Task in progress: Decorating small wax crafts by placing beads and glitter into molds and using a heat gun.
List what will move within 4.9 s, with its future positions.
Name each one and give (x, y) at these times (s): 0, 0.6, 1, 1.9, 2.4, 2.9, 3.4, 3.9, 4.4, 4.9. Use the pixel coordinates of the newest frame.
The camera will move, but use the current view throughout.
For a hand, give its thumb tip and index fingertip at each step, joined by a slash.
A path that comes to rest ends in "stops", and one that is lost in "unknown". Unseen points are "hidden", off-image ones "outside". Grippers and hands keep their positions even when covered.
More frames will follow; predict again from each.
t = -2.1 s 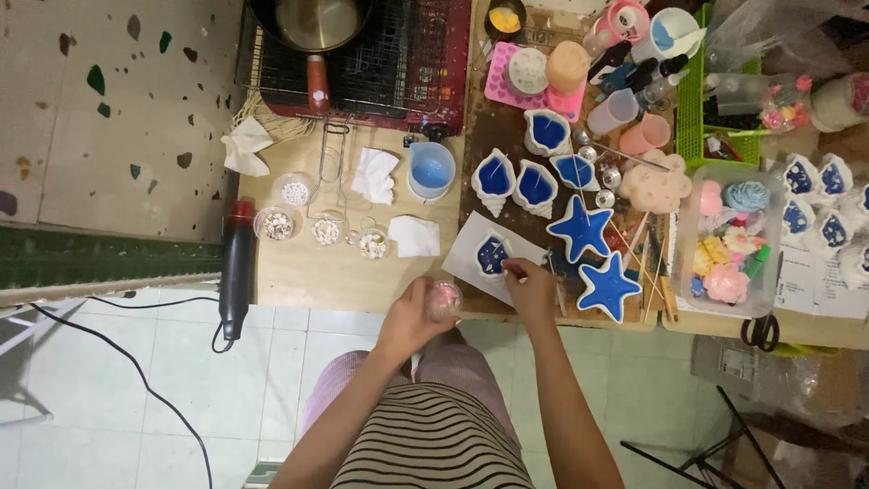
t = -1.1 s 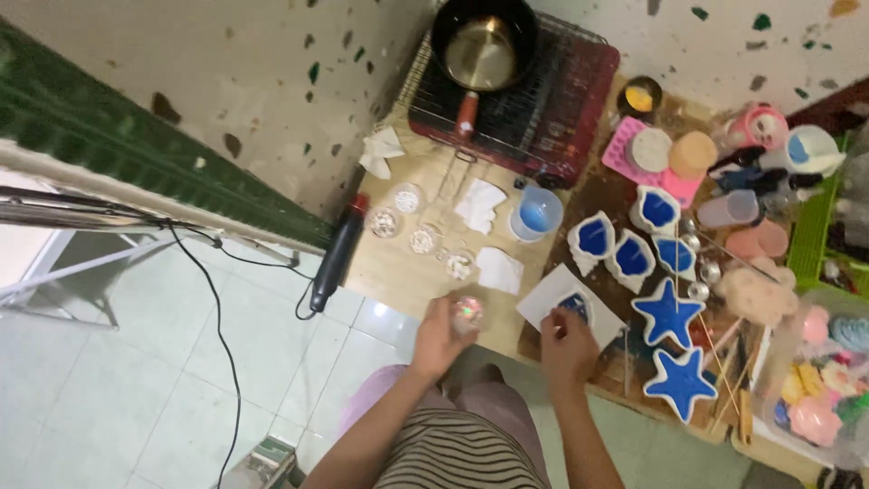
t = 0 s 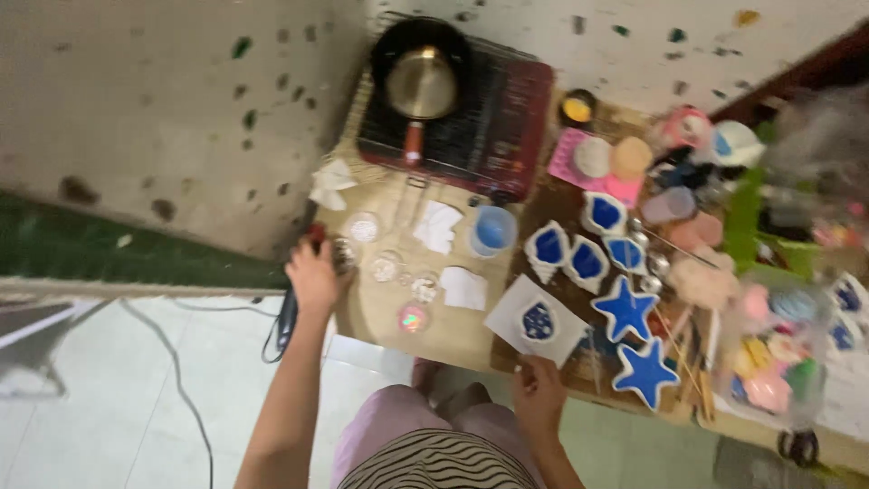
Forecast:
small clear cup of white and brown shell pieces: (339, 253) (459, 369) (487, 380) (481, 365) (478, 356) (370, 334) (358, 323) (340, 308) (349, 293) (349, 293)
left hand: (355, 274)/(325, 237) (461, 386)/(458, 337) (487, 400)/(493, 347) (491, 396)/(497, 344) (477, 385)/(474, 333) (377, 350)/(354, 315) (369, 340)/(343, 307) (354, 320)/(322, 297) (401, 355)/(387, 314) (408, 347)/(400, 305)
right hand: (518, 371)/(524, 358) (465, 365)/(471, 356) (491, 375)/(497, 365) (491, 379)/(492, 363) (545, 349)/(545, 339) (531, 327)/(534, 320) (531, 340)/(530, 323) (563, 352)/(565, 341) (413, 332)/(410, 318) (417, 319)/(417, 316)

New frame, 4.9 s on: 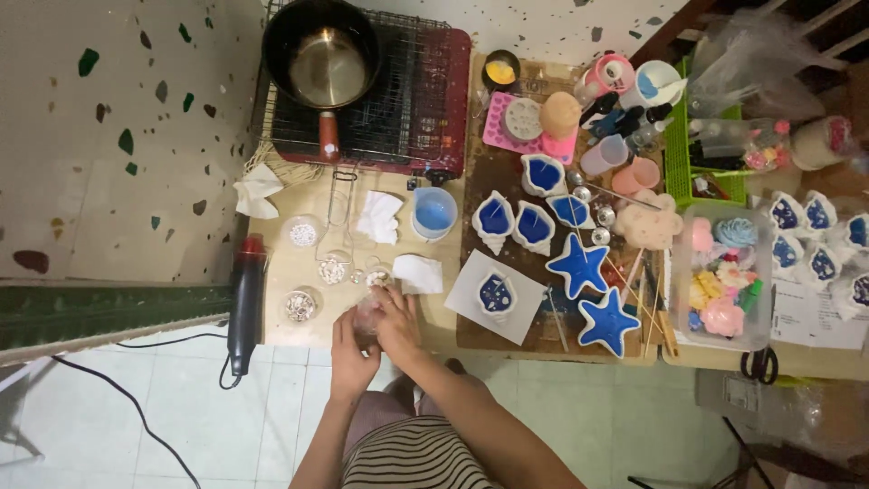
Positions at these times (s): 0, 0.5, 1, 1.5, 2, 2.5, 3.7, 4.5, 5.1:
left hand: (372, 345)/(356, 305) (352, 361)/(337, 320) (338, 377)/(320, 343) (328, 383)/(309, 355) (320, 388)/(302, 362) (317, 388)/(301, 365) (304, 400)/(288, 384) (306, 403)/(292, 388) (309, 402)/(297, 386)
right hand: (377, 315)/(377, 312) (510, 311)/(513, 305) (508, 309)/(508, 301) (509, 290)/(507, 281) (496, 286)/(496, 277) (504, 286)/(503, 277) (454, 326)/(453, 320) (489, 312)/(511, 303) (470, 307)/(491, 282)

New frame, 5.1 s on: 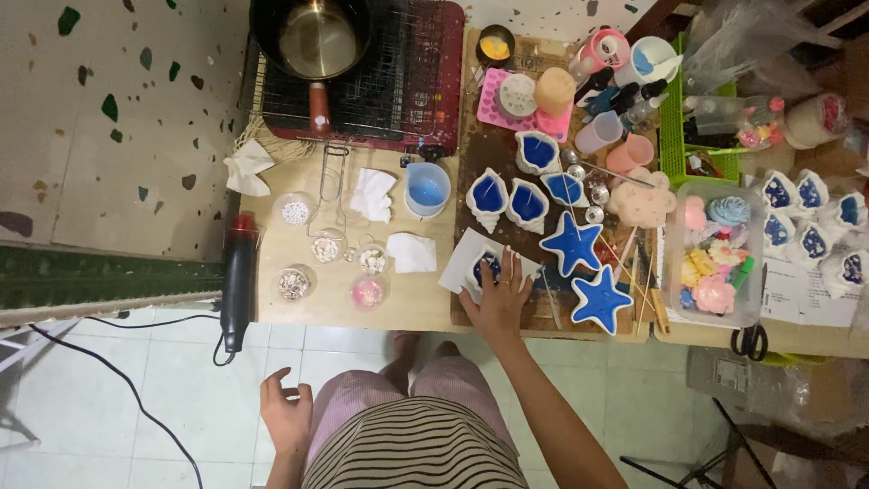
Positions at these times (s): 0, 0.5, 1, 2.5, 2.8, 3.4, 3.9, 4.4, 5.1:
thin metal wick holder stick: hidden hidden hidden (549, 278) (512, 265) (501, 273) (501, 277) (493, 274) (494, 274)
left hand: (302, 385)/(290, 370) (302, 382)/(290, 367) (379, 360)/(377, 343) (470, 266)/(482, 254) (473, 266)/(496, 256) (463, 263)/(483, 252) (466, 273)/(484, 267) (468, 268)/(476, 259) (479, 287)/(480, 282)
right hand: (463, 290)/(484, 264) (515, 298)/(519, 296) (495, 286)/(501, 275) (563, 290)/(562, 280) (526, 276)/(525, 267) (521, 286)/(519, 279) stops

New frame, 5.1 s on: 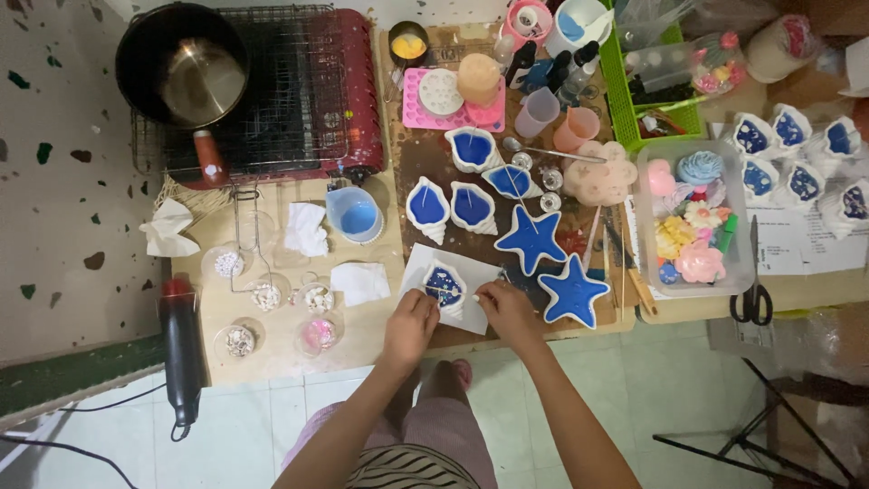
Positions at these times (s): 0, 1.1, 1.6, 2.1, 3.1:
left hand: (435, 309)/(434, 303) (418, 298)/(414, 305) (423, 308)/(423, 313) stops

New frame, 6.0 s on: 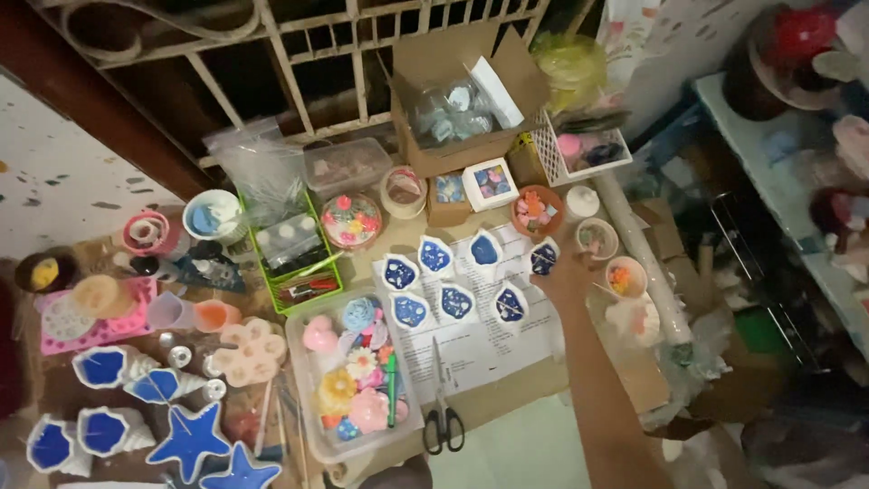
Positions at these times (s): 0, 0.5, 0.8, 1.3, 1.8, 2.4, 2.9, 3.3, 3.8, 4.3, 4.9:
white shell mold with bead-decorated blue wax: (543, 258) (535, 276) (592, 198) stops
white shell mold with plain blue wax: (483, 250) (483, 250) (567, 285) (601, 384) (370, 419) (379, 371) (286, 432) stops
black heat gun with red nozzle: outside outside outside outside outside outside (121, 417) (86, 467) outside outside outside
right hand: (534, 280)/(574, 242) (515, 291)/(546, 251) (549, 296)/(596, 273) (589, 387)/(638, 376) (372, 429)/(393, 383) (383, 378)/(410, 338) (473, 401)/(487, 385) (477, 418)/(485, 401) outside outside (307, 478)/(300, 428)

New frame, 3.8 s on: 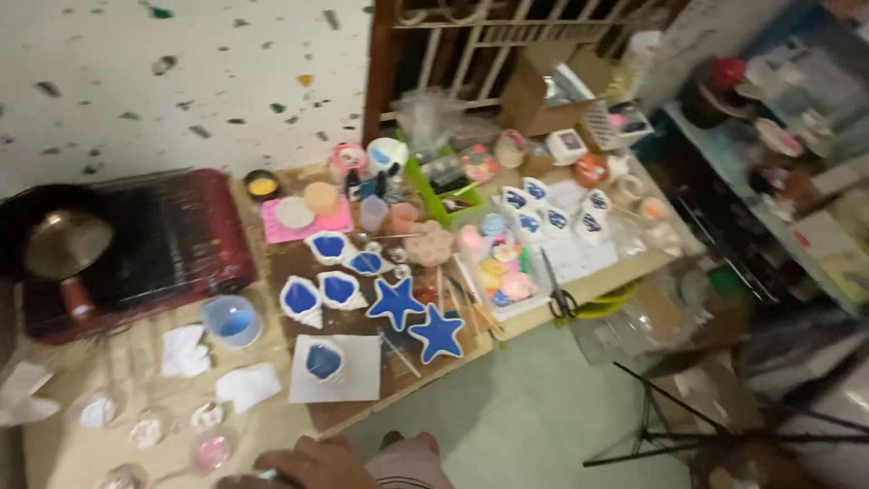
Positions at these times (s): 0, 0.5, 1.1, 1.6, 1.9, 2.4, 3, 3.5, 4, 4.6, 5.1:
black heat gun with red nozzle: (194, 398) (343, 458) (335, 369) (343, 351) (343, 355) (344, 363) (355, 390) (342, 379) (338, 382) (343, 379) (345, 377)
right hand: (284, 479)/(276, 463) (334, 477)/(333, 427) (355, 377)/(353, 333) (350, 362)/(353, 317) (353, 334)/(354, 310) (373, 376)/(384, 339) (393, 444)/(401, 408) (382, 446)/(388, 410) (378, 450)/(381, 410) (381, 439)/(385, 402) (382, 438)/(384, 401)

